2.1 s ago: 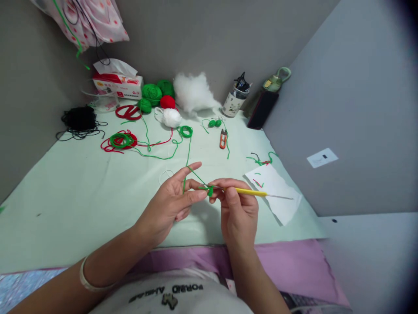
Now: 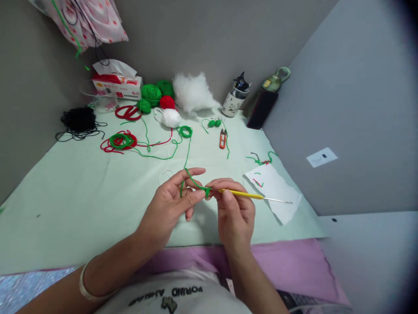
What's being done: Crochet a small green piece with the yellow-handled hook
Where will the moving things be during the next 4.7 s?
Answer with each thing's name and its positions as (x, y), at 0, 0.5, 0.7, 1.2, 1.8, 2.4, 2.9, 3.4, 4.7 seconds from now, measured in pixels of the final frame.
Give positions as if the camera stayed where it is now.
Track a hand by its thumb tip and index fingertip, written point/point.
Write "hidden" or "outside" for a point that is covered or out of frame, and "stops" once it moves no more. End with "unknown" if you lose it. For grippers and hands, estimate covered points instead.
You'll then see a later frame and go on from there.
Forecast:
yellow-handled crochet hook: (243, 194) (251, 195) (256, 214) (252, 196) (249, 197) (222, 234) (248, 212) (251, 188) (254, 192)
left hand: (211, 188)/(207, 172) (207, 186)/(205, 169) (205, 187)/(201, 167) (208, 188)/(205, 169) (208, 191)/(210, 172) (209, 187)/(209, 171) (209, 186)/(213, 174) (209, 188)/(212, 176) (209, 190)/(213, 178)
right hand: (221, 189)/(214, 188) (232, 193)/(221, 192) (225, 201)/(214, 195) (229, 193)/(218, 191) (226, 190)/(217, 189) (212, 202)/(200, 195) (222, 196)/(213, 190) (234, 188)/(221, 188) (236, 192)/(224, 190)

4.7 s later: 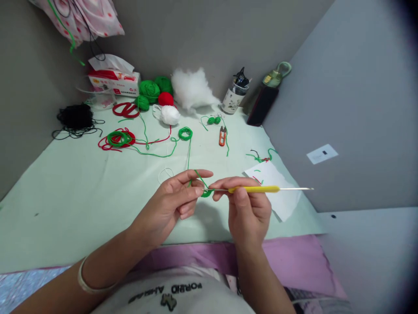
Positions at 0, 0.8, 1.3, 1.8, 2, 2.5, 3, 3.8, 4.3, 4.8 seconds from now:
yellow-handled crochet hook: (255, 189) (253, 198) (246, 209) (248, 198) (252, 193) (251, 189) (240, 230) (253, 187) (256, 199) (248, 198)
small green crochet piece with yarn: (206, 192) (207, 189) (210, 186) (208, 185) (202, 184) (206, 189) (209, 186) (204, 186) (204, 191) (206, 189)
left hand: (209, 187)/(213, 175) (213, 185)/(213, 172) (214, 186)/(213, 172) (213, 185)/(209, 166) (205, 180)/(208, 167) (209, 186)/(213, 174) (212, 186)/(212, 173) (209, 185)/(212, 176) (207, 185)/(210, 171) (211, 186)/(213, 174)
right hand: (235, 189)/(224, 187) (223, 190)/(213, 186) (219, 191)/(212, 184) (224, 187)/(216, 183) (232, 185)/(222, 183) (230, 186)/(218, 185) (216, 201)/(207, 192) (235, 184)/(225, 185) (230, 194)/(218, 190) (227, 190)/(216, 187)

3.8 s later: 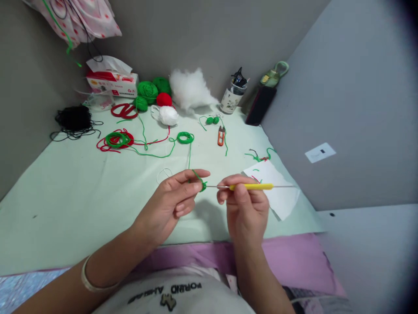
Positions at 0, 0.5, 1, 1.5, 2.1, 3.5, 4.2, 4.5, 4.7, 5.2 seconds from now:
yellow-handled crochet hook: (252, 187) (255, 198) (247, 198) (258, 201) (249, 184) (249, 197) (250, 186) (253, 185) (257, 190) (258, 182)
small green crochet piece with yarn: (203, 186) (203, 191) (205, 189) (202, 183) (206, 190) (209, 190) (208, 185) (212, 185) (215, 187) (214, 179)
left hand: (208, 185)/(211, 175) (206, 185)/(209, 171) (210, 186)/(212, 174) (207, 182)/(210, 174) (209, 187)/(211, 176) (212, 186)/(214, 178) (212, 186)/(215, 172) (213, 179)/(218, 170) (219, 182)/(219, 170) (212, 176)/(210, 168)
right hand: (234, 184)/(224, 184) (229, 194)/(217, 189) (226, 190)/(215, 187) (229, 191)/(220, 187) (233, 183)/(221, 186) (227, 187)/(219, 186) (234, 180)/(224, 181) (237, 179)/(228, 180) (235, 183)/(228, 181) (246, 175)/(236, 176)

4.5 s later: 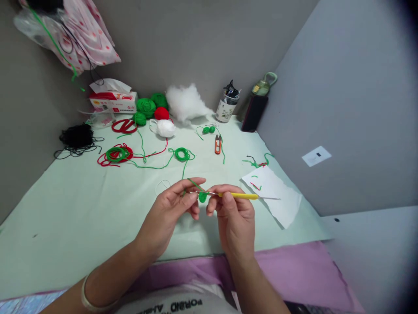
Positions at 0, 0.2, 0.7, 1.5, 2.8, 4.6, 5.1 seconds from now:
yellow-handled crochet hook: (240, 195) (243, 201) (244, 193) (242, 195) (230, 238) (187, 167) (182, 171)
small green crochet piece with yarn: (202, 197) (205, 199) (204, 191) (205, 195) (195, 194) (175, 162) (175, 167)
left hand: (202, 192)/(207, 182) (208, 194)/(209, 182) (201, 188)/(200, 180) (207, 192)/(203, 174) (195, 194)/(198, 187) (177, 166)/(177, 158) (173, 170)/(177, 159)
right hand: (225, 190)/(216, 191) (224, 194)/(216, 193) (233, 186)/(224, 187) (228, 189)/(219, 190) (206, 214)/(192, 205) (177, 163)/(171, 165) unknown

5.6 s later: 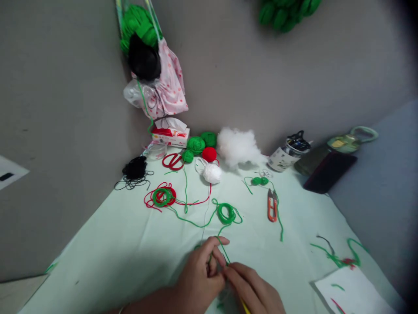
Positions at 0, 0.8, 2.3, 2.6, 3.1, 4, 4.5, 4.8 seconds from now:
yellow-handled crochet hook: (244, 305) outside outside outside outside outside outside outside
small green crochet piece with yarn: (228, 265) (227, 289) (231, 313) (233, 313) (242, 312) (240, 308) stops
left hand: (219, 280)/(231, 245) outside/(238, 290) outside/(244, 291) outside/(246, 306) outside/(250, 313) outside/(250, 295) outside/(252, 298) outside/(252, 301)
right hand: (235, 294)/(224, 271) outside/(221, 304) outside outside/(228, 311) outside outside/(236, 313) outside/(235, 310) outside/(235, 311)

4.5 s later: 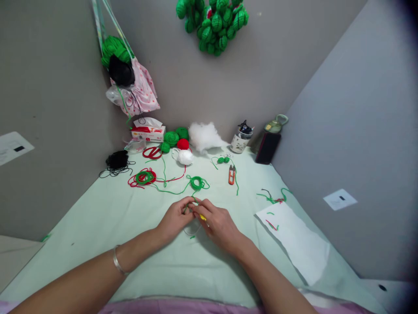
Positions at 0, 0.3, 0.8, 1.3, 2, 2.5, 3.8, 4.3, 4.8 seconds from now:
yellow-handled crochet hook: (202, 217) (202, 219) (208, 218) (230, 302) (239, 245) (242, 233) (238, 237) (243, 230) (252, 262)
small green crochet piece with yarn: (193, 208) (193, 208) (193, 205) (208, 235) (206, 236) (205, 239) (209, 235) stops
left hand: (198, 214)/(202, 205) (197, 214)/(202, 206) (200, 210)/(200, 203) (211, 235)/(213, 209) (210, 233)/(210, 215) (210, 238)/(215, 223) (210, 229)/(211, 212) (212, 232)/(211, 215) (210, 233)/(211, 218)
right hand: (199, 214)/(190, 208) (201, 213)/(190, 208) (201, 212)/(191, 208) (212, 252)/(194, 240) (218, 236)/(210, 234) (233, 231)/(225, 237) (223, 230)/(216, 230) (233, 226)/(223, 230) (226, 248)/(216, 243)

